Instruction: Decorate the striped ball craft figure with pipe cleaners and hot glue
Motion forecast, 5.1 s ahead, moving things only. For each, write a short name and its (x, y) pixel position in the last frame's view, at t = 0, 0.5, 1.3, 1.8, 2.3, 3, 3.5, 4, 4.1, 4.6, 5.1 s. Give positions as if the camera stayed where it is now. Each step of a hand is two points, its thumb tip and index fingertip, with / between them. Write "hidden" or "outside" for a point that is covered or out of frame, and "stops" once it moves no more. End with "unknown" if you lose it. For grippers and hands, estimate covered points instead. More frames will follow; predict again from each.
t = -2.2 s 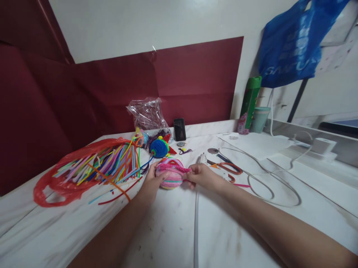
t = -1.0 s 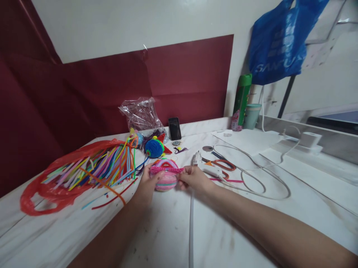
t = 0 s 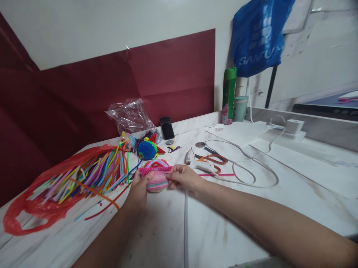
pink striped ball craft figure: (156, 177) (157, 177) (158, 178) (159, 178) (158, 177) (154, 175) (153, 172) (161, 183) (163, 185) (165, 210) (166, 190)
short light pink pipe cleaner: hidden hidden hidden hidden hidden (158, 164) (161, 169) (160, 159) (157, 158) (118, 230) (118, 230)
left hand: (154, 173)/(150, 164) (155, 174)/(151, 164) (154, 173)/(151, 166) (159, 176)/(150, 165) (160, 177)/(149, 165) (153, 174)/(144, 165) (149, 174)/(146, 164) unknown
right hand: (164, 175)/(171, 176) (164, 173)/(172, 177) (165, 175)/(172, 176) (164, 175)/(171, 181) (165, 173)/(174, 179) (173, 163)/(176, 163) (171, 170)/(171, 166) (180, 158)/(182, 159) (180, 156)/(183, 157) (144, 173)/(143, 174) (180, 150)/(179, 153)

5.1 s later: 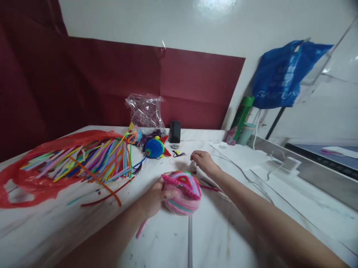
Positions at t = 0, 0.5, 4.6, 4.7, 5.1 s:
pink striped ball craft figure: (182, 193) (157, 163) hidden hidden (172, 169)
short cream pipe cleaner: hidden hidden (150, 124) (171, 138) (178, 164)
left hand: (176, 192)/(179, 173) (145, 159)/(150, 152) unknown
right hand: (193, 157)/(190, 159) (165, 188)/(157, 191) (149, 130)/(152, 133) (172, 141)/(171, 145) (187, 169)/(181, 168)

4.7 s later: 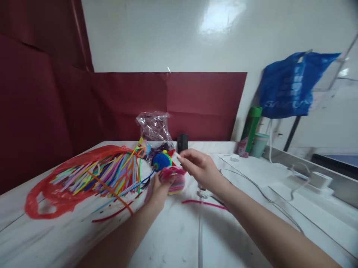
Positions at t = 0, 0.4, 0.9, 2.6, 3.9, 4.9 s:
pink striped ball craft figure: hidden (191, 183) (193, 185) (200, 182) (196, 182) (206, 179)
short cream pipe cleaner: (177, 156) (186, 180) (185, 182) (181, 181) (182, 180) (188, 187)
right hand: (178, 159)/(178, 162) (196, 186)/(190, 185) (194, 186)/(190, 186) (190, 198)/(185, 184) (195, 188)/(189, 184) (192, 189)/(192, 192)

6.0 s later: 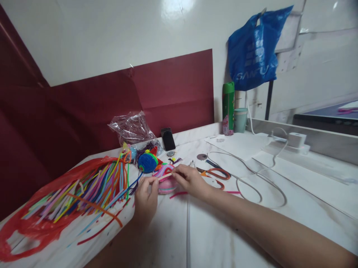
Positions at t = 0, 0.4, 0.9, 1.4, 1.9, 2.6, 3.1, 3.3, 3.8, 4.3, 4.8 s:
orange-handled scissors: (215, 173) (215, 173) (215, 173) (208, 171) (208, 170) (199, 196) (197, 203) (198, 204) (206, 186) (217, 169) (224, 173)
short cream pipe cleaner: (164, 176) (169, 182) (182, 193) (174, 185) (176, 191) (169, 185) (172, 191) (173, 191) (174, 189) (174, 191) (185, 201)
left hand: (158, 182)/(159, 183) (167, 186)/(168, 187) (183, 197)/(181, 199) (175, 190)/(174, 193) (176, 192)/(176, 195) (170, 186)/(170, 189) (176, 192)/(175, 196) (177, 192)/(176, 197) (176, 189)/(174, 194) (177, 191)/(173, 181) (184, 200)/(179, 184)
right hand: (175, 174)/(173, 178) (175, 172)/(170, 170) (225, 154)/(221, 157) (209, 175)/(212, 176) (213, 174)/(211, 170) (195, 203)/(195, 193) (189, 208)/(195, 204) (190, 207)/(196, 207) (199, 181)/(199, 183) (213, 171)/(211, 169) (195, 200)/(197, 205)

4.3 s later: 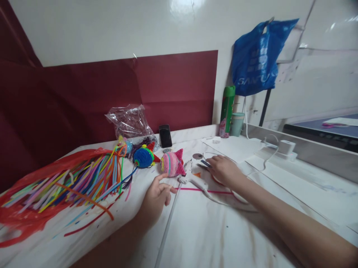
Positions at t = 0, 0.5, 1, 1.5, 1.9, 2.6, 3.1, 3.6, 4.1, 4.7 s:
pink striped ball craft figure: (172, 164) (172, 164) (176, 162) (158, 171) (147, 188) (152, 188) (153, 188) (151, 190) stops
orange-handled scissors: (211, 168) (218, 173) stops
short cream pipe cleaner: (169, 187) (179, 197) (191, 170) (190, 174) (162, 187) (157, 184) (158, 185) (157, 185) (157, 184) (154, 185)
left hand: (172, 187)/(169, 177) (178, 196)/(175, 180) (179, 163)/(175, 148) (161, 167)/(156, 162) (150, 180)/(147, 176) (156, 187)/(142, 174) (158, 189)/(144, 175) (150, 184)/(142, 176) stops
right hand: (208, 170)/(206, 168) (189, 196)/(190, 202) (200, 173)/(199, 179) (196, 176)/(195, 182) (170, 188)/(171, 192) (166, 185)/(168, 190) (171, 187)/(169, 191) (164, 201)/(157, 189) (163, 202)/(158, 186) (163, 201)/(159, 184)

